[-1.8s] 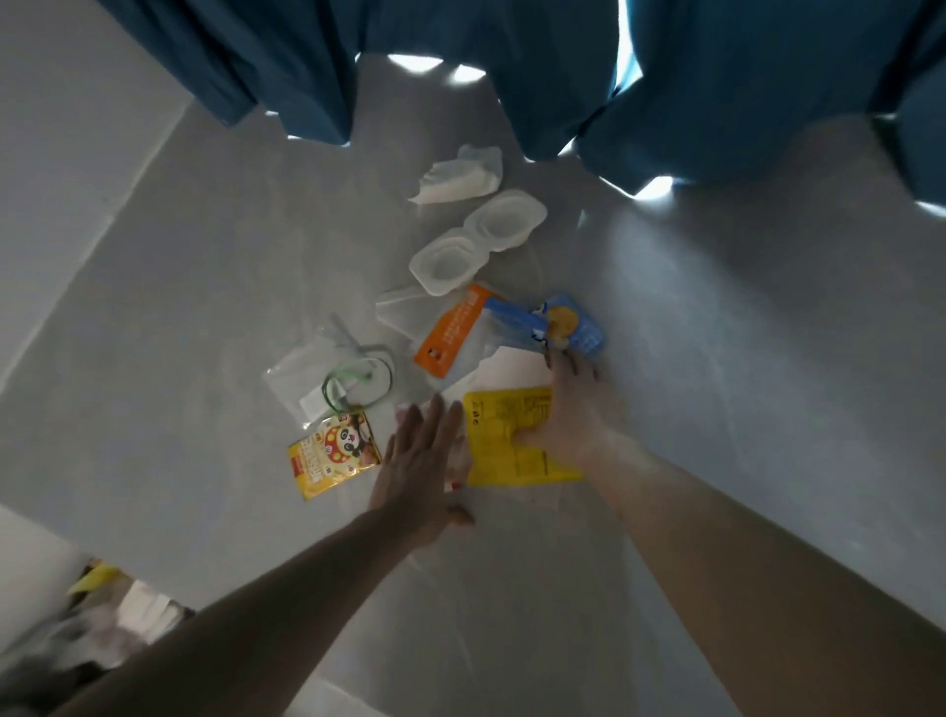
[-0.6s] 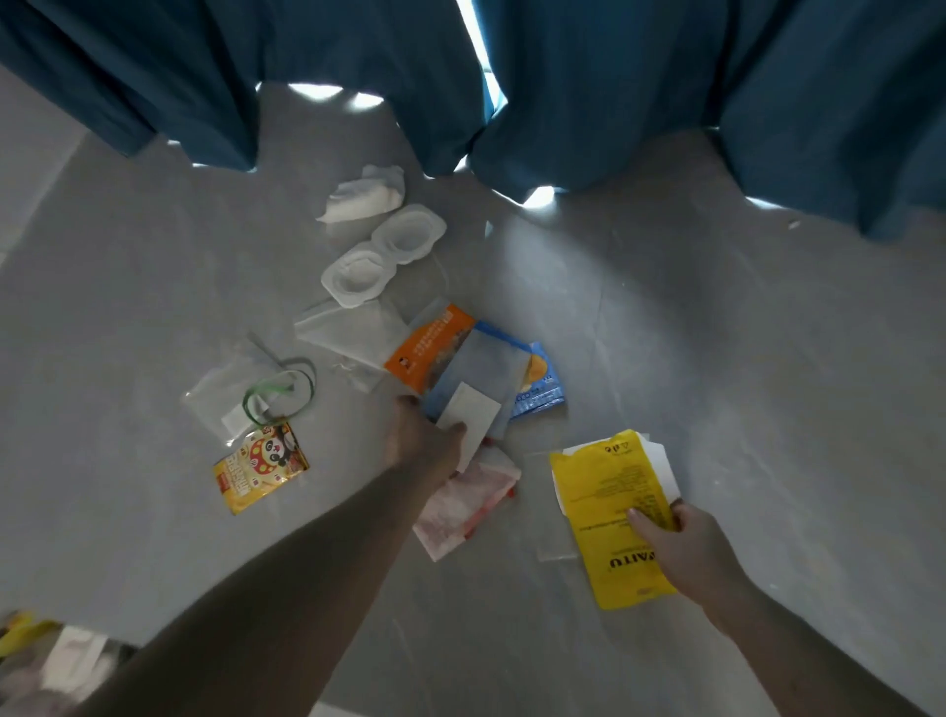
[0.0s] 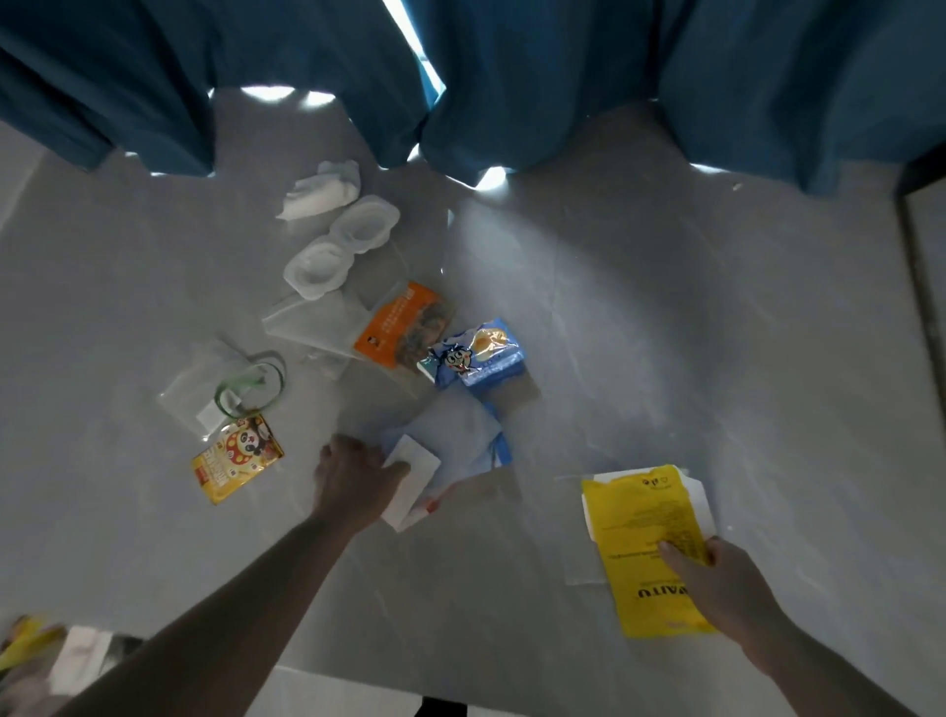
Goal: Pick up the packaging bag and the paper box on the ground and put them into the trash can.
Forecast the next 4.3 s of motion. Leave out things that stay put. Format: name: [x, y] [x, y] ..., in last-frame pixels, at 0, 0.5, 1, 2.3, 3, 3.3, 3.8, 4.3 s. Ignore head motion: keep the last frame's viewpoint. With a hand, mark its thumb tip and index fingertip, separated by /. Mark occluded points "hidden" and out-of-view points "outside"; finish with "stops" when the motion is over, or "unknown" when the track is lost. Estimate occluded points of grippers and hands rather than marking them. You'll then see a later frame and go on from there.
yellow packaging bag with white cardboard: [650, 550] [678, 558] outside hidden hidden hidden outside outside
bunch of translucent wrappers and white card: [440, 451] [482, 488] outside hidden hidden hidden hidden outside
left hand: [408, 462]/[374, 460] [452, 496]/[433, 494] outside unknown
right hand: [661, 543]/[676, 568] [696, 549]/[707, 577] outside unknown

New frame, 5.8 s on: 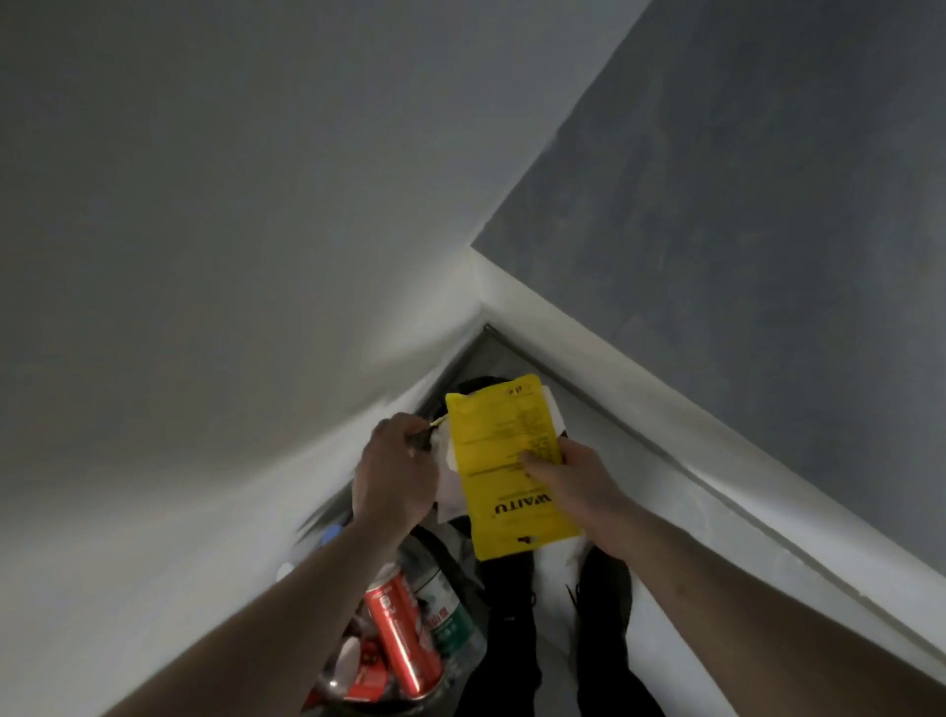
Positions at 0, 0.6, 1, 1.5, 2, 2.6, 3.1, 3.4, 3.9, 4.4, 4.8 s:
yellow packaging bag with white cardboard: [508, 464] [509, 453] [494, 443] [500, 456] [515, 468] stops
left hand: [419, 450]/[428, 426] [504, 522]/[523, 460] [507, 507]/[517, 445] [515, 513]/[516, 469] outside/[538, 656] unknown
right hand: [521, 455]/[515, 453] [554, 504]/[549, 490] [579, 502]/[585, 450] [590, 528]/[598, 466] outside/[881, 654] unknown

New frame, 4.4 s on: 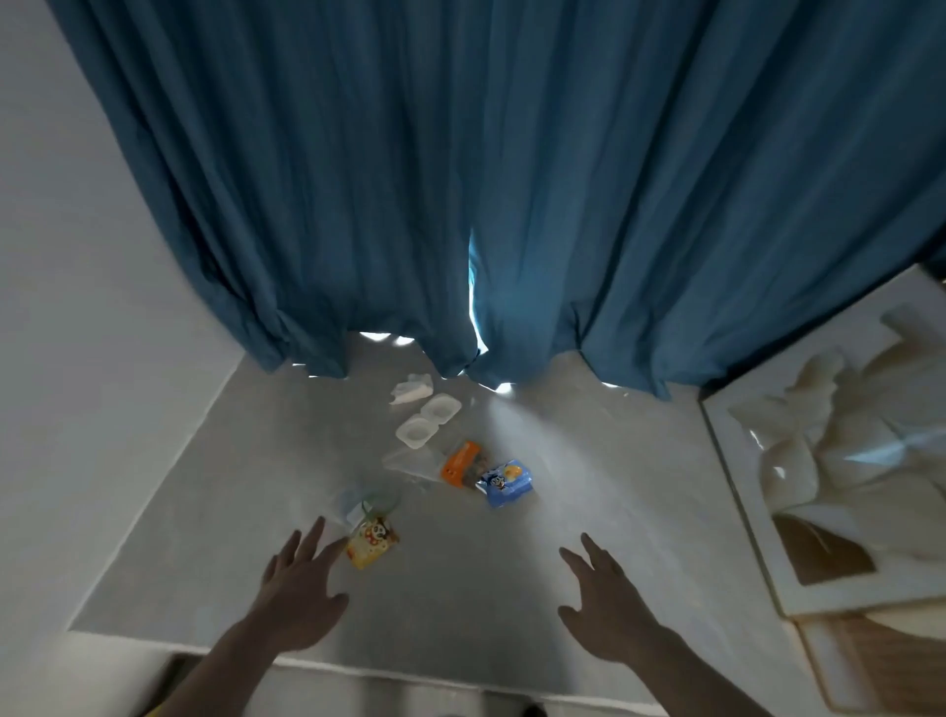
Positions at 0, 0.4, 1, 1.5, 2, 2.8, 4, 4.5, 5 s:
bunch of blue, orange and clear snack bags: [492, 478] [492, 478] [492, 478] [505, 497] [466, 473] [449, 473] [482, 533] [476, 514] [483, 537]
panda packet and clear bag with green ring: [368, 528] [368, 528] [368, 528] [368, 528] [368, 528] [368, 528] [369, 519] [387, 532] [399, 536]
left hand: [350, 589]/[347, 526] [410, 581]/[391, 525] [468, 569]/[431, 503] [473, 565]/[427, 500] [470, 564]/[427, 500] [469, 565]/[425, 500] [389, 554]/[369, 495] [382, 559]/[382, 527] [387, 542]/[392, 533]
right hand: [559, 603]/[564, 542] [566, 543]/[558, 496] [514, 507]/[504, 471] [502, 492]/[503, 479] [466, 468]/[462, 450] [439, 472]/[445, 451] [477, 526]/[482, 519] [475, 508]/[475, 487] [477, 525]/[485, 526]

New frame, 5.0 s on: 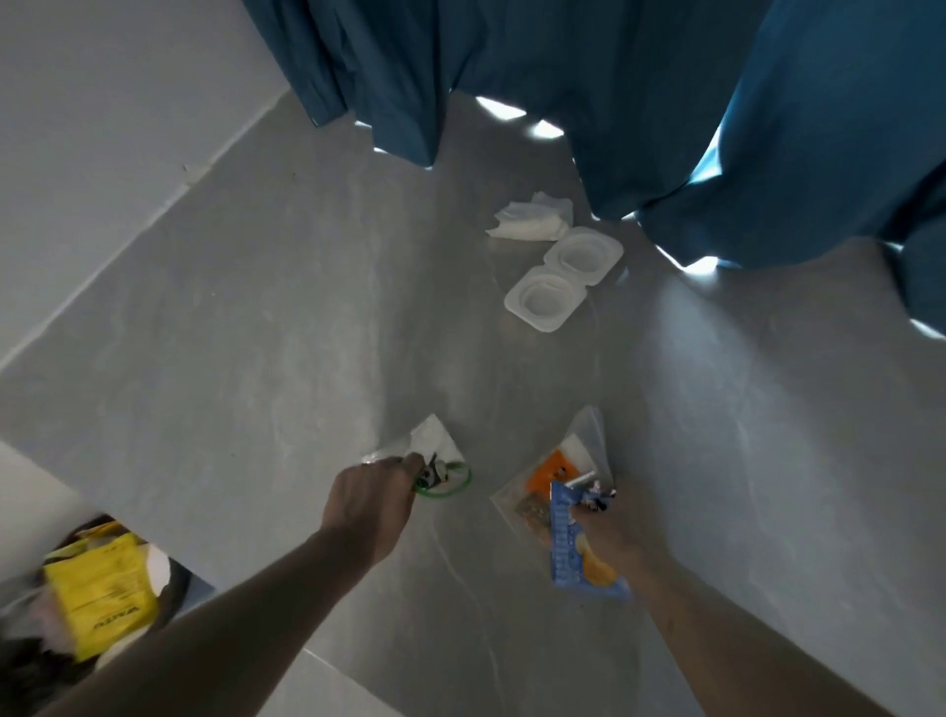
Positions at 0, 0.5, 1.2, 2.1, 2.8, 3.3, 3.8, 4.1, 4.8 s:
bunch of blue, orange and clear snack bags: [576, 523] outside hidden hidden hidden outside outside [44, 608] [91, 605]
panda packet and clear bag with green ring: [433, 466] outside hidden hidden hidden outside outside outside [4, 587]
left hand: [405, 478]/[419, 461] outside unknown
right hand: [573, 501]/[587, 507] outside unknown

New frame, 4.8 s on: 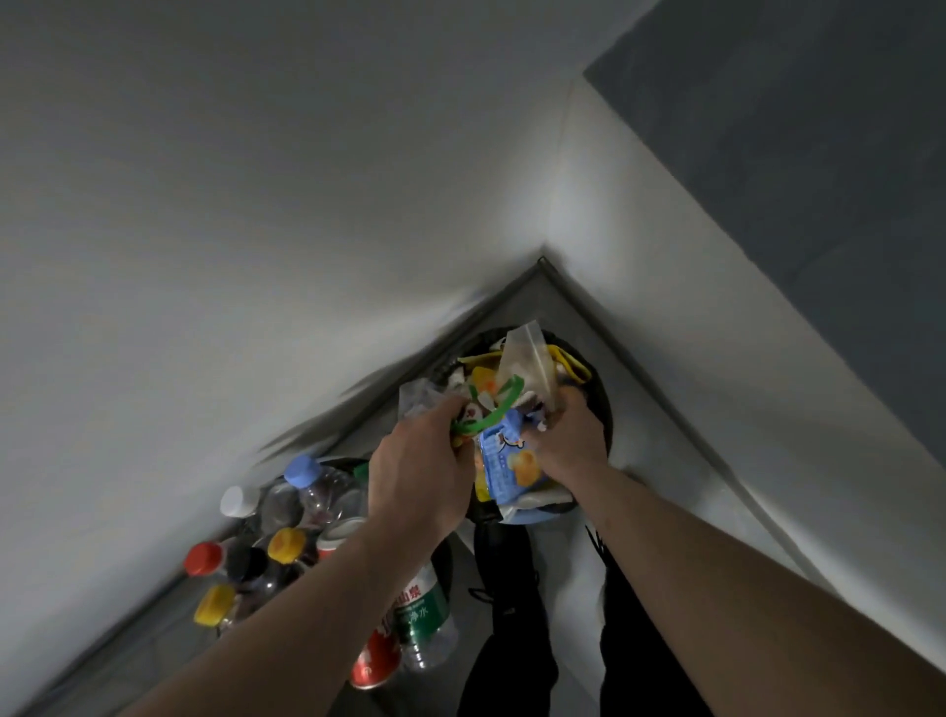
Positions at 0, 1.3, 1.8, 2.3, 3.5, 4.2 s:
bunch of blue, orange and clear snack bags: [513, 444] [547, 410] stops
panda packet and clear bag with green ring: [485, 408] [549, 450] [535, 464] stops
left hand: [459, 431]/[470, 394] [529, 480]/[530, 404] [552, 535]/[567, 419] unknown
right hand: [515, 426]/[548, 399] [639, 509]/[642, 437] [752, 573]/[736, 446] unknown

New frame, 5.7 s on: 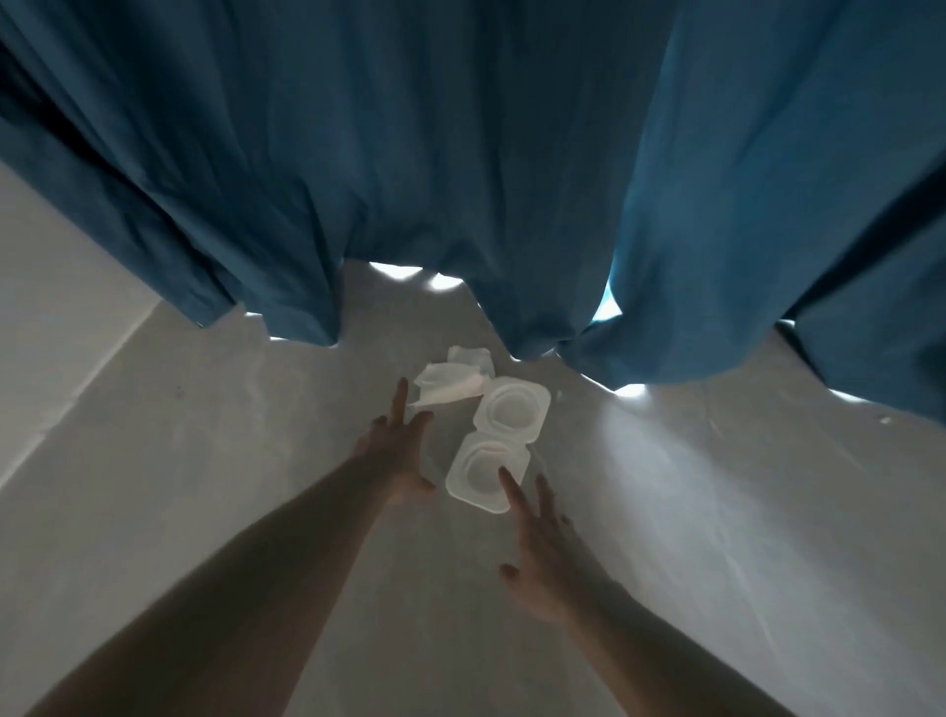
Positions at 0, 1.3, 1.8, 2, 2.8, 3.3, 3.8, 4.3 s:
crumpled white tissue: [452, 378] [435, 602] outside hidden hidden hidden hidden hidden
white hinged plastic box: [498, 442] [568, 665] outside outside hidden hidden hidden hidden
left hand: [430, 491]/[430, 411] [418, 707]/[407, 629] unknown
right hand: [500, 565]/[506, 465] outside/[614, 693] outside unknown

